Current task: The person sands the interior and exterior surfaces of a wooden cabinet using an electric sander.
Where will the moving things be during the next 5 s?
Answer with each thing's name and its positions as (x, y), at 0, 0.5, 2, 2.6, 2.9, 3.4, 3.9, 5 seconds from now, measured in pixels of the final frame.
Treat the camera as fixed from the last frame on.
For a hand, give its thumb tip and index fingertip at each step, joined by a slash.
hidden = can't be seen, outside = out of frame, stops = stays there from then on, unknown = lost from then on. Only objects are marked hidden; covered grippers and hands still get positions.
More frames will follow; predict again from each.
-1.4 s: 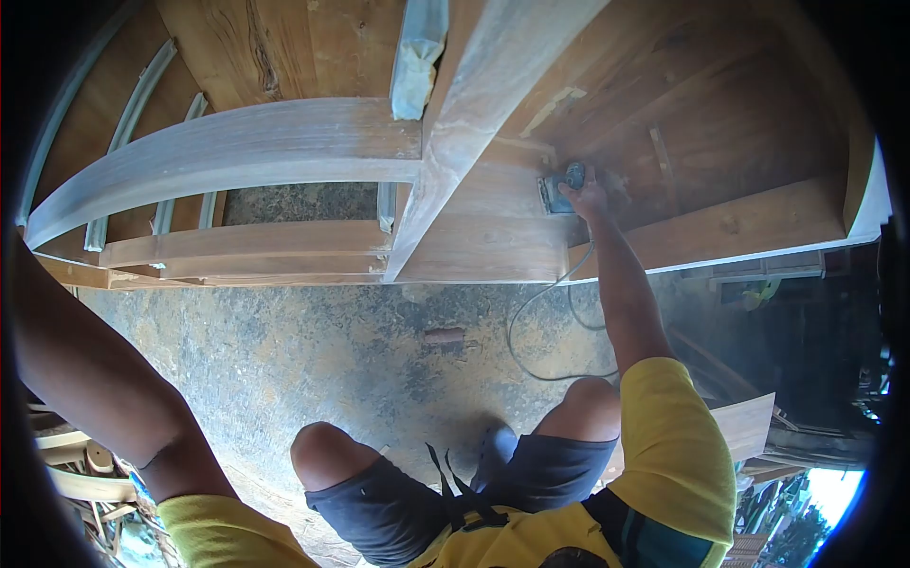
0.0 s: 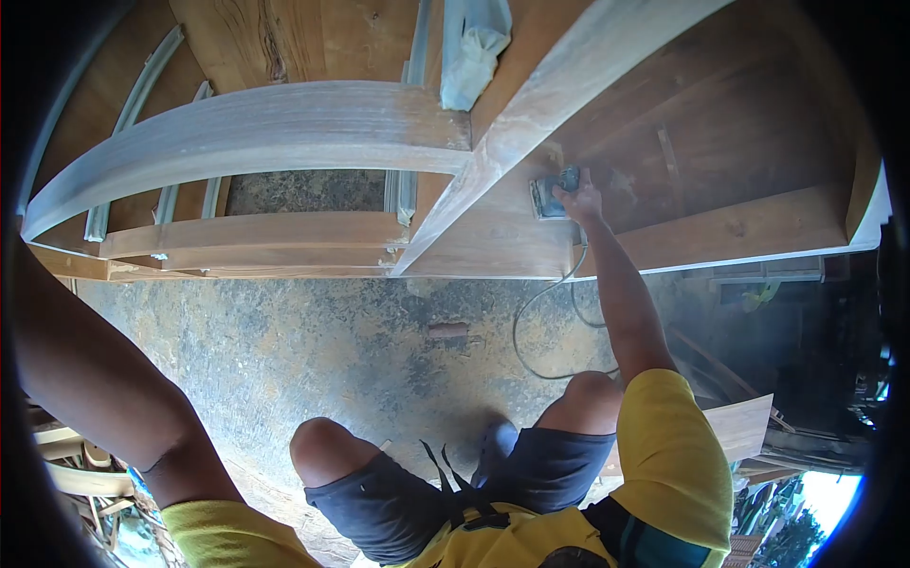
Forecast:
blue electric palm sander: hidden (553, 183) (475, 129) (539, 140) (502, 132) (552, 147) (447, 121) (501, 156)

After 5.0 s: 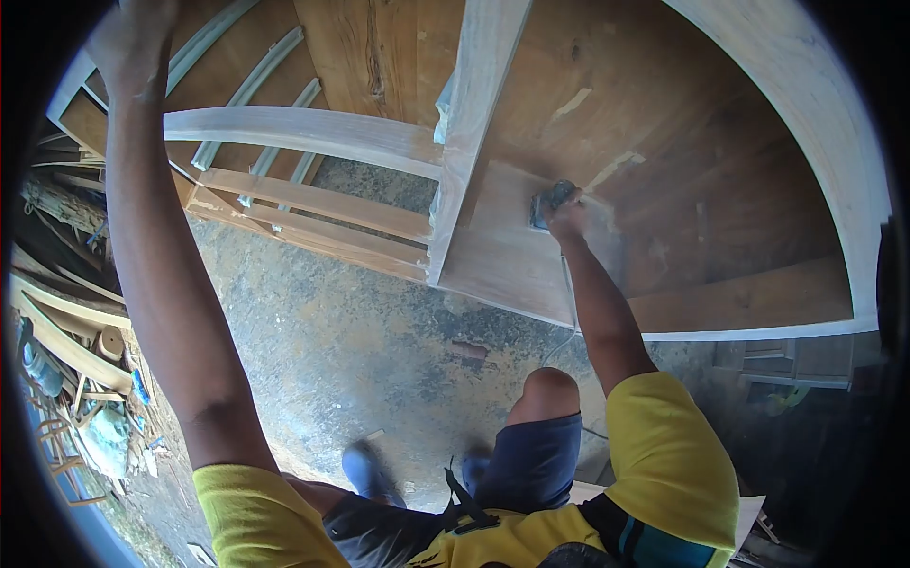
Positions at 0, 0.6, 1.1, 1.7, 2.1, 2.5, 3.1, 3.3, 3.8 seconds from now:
blue electric palm sander: (552, 204) (503, 179) (506, 170) (558, 190) (501, 165) (549, 199) (492, 214) (534, 244) (540, 240)
right hand: (546, 203)/(580, 190) (492, 180)/(531, 168) (498, 172)/(538, 161) (550, 183)/(587, 176) (483, 173)/(520, 158) (540, 192)/(574, 188) (482, 216)/(520, 196) (527, 246)/(563, 223) (534, 241)/(570, 221)

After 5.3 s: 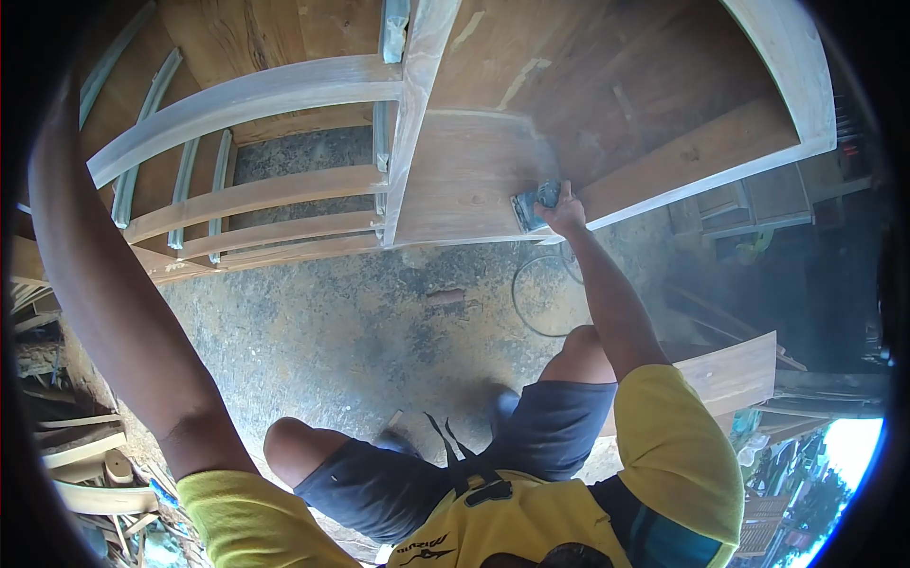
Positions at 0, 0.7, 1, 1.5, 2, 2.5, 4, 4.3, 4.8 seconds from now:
blue electric palm sander: (536, 206) (473, 222) (501, 221) (504, 218) (446, 240) (467, 255) (367, 272) (452, 264) (518, 258)
right hand: (537, 204)/(562, 182) (467, 230)/(496, 201) (493, 224)/(530, 207) (499, 218)/(534, 207) (440, 252)/(473, 221) (468, 260)/(481, 272) (375, 278)/(367, 281) (463, 271)/(457, 275) (526, 267)/(519, 273)

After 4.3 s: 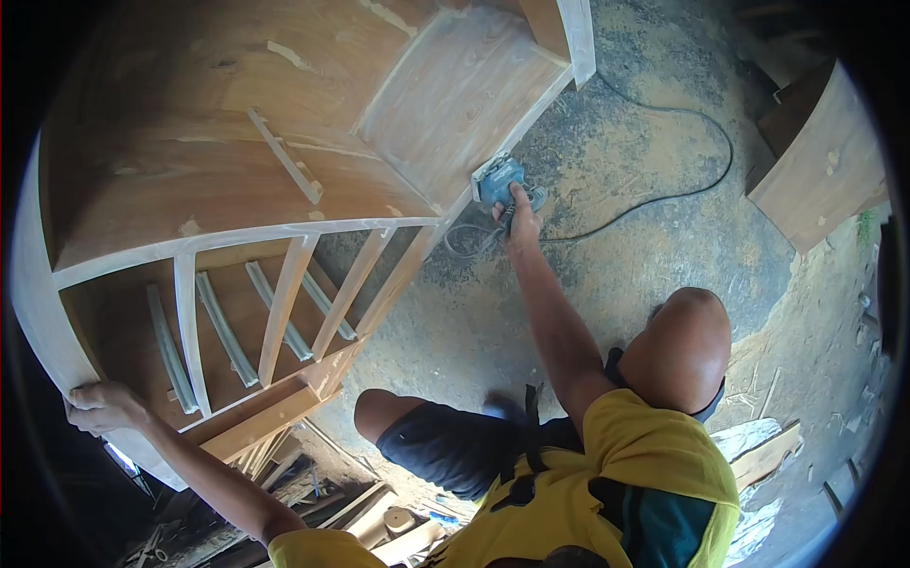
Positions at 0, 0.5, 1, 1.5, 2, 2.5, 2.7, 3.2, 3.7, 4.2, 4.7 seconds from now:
blue electric palm sander: (502, 186) (549, 124) (588, 83) (516, 179) (490, 189) (467, 196) (489, 179) (475, 201) (485, 161) (435, 35) hidden
left hand: (71, 390)/(75, 395) (68, 396)/(73, 388) (67, 395)/(72, 387) (67, 396)/(73, 388) (67, 391)/(77, 388) (72, 392)/(80, 388) (73, 384)/(80, 388) (68, 380)/(76, 386) (71, 371)/(72, 374) (64, 396)/(62, 394) (54, 401)/(57, 401)
right hand: (514, 183)/(521, 189) (562, 126)/(570, 135) (598, 83)/(610, 96) (533, 176)/(527, 184) (498, 192)/(517, 197) (463, 217)/(497, 181) (480, 195)/(515, 161) (467, 217)/(503, 192) (484, 174)/(517, 137) (429, 68)/outside unknown

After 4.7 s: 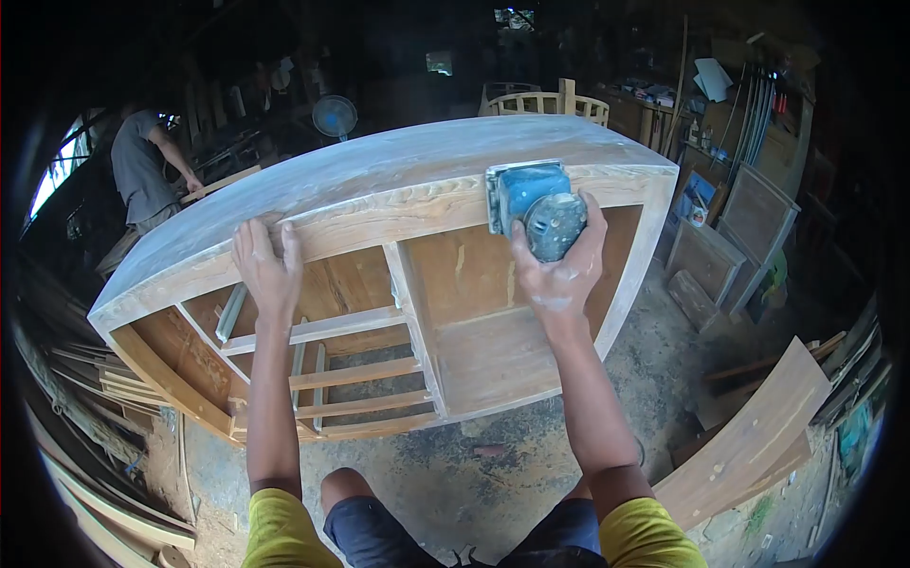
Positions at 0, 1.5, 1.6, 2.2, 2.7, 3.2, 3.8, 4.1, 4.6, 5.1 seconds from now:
blue electric palm sander: (536, 207) (512, 240) (541, 265) (592, 236) (591, 218) (602, 217) (586, 257) (595, 224) (602, 223) (576, 314)
left hand: (289, 227)/(276, 223) (525, 247)/(499, 227) (551, 273)/(520, 256) (588, 238)/(574, 218) (590, 214)/(576, 192) (598, 213)/(583, 192) (587, 258)/(571, 241) (590, 213)/(574, 197) (596, 213)/(579, 196) (571, 313)/(559, 307)
right hand: (520, 224)/(584, 192) (635, 136)/(637, 134) (636, 139)/(632, 135) (639, 141)/(625, 146) (636, 143)/(625, 146) (643, 136)/(633, 135) stops

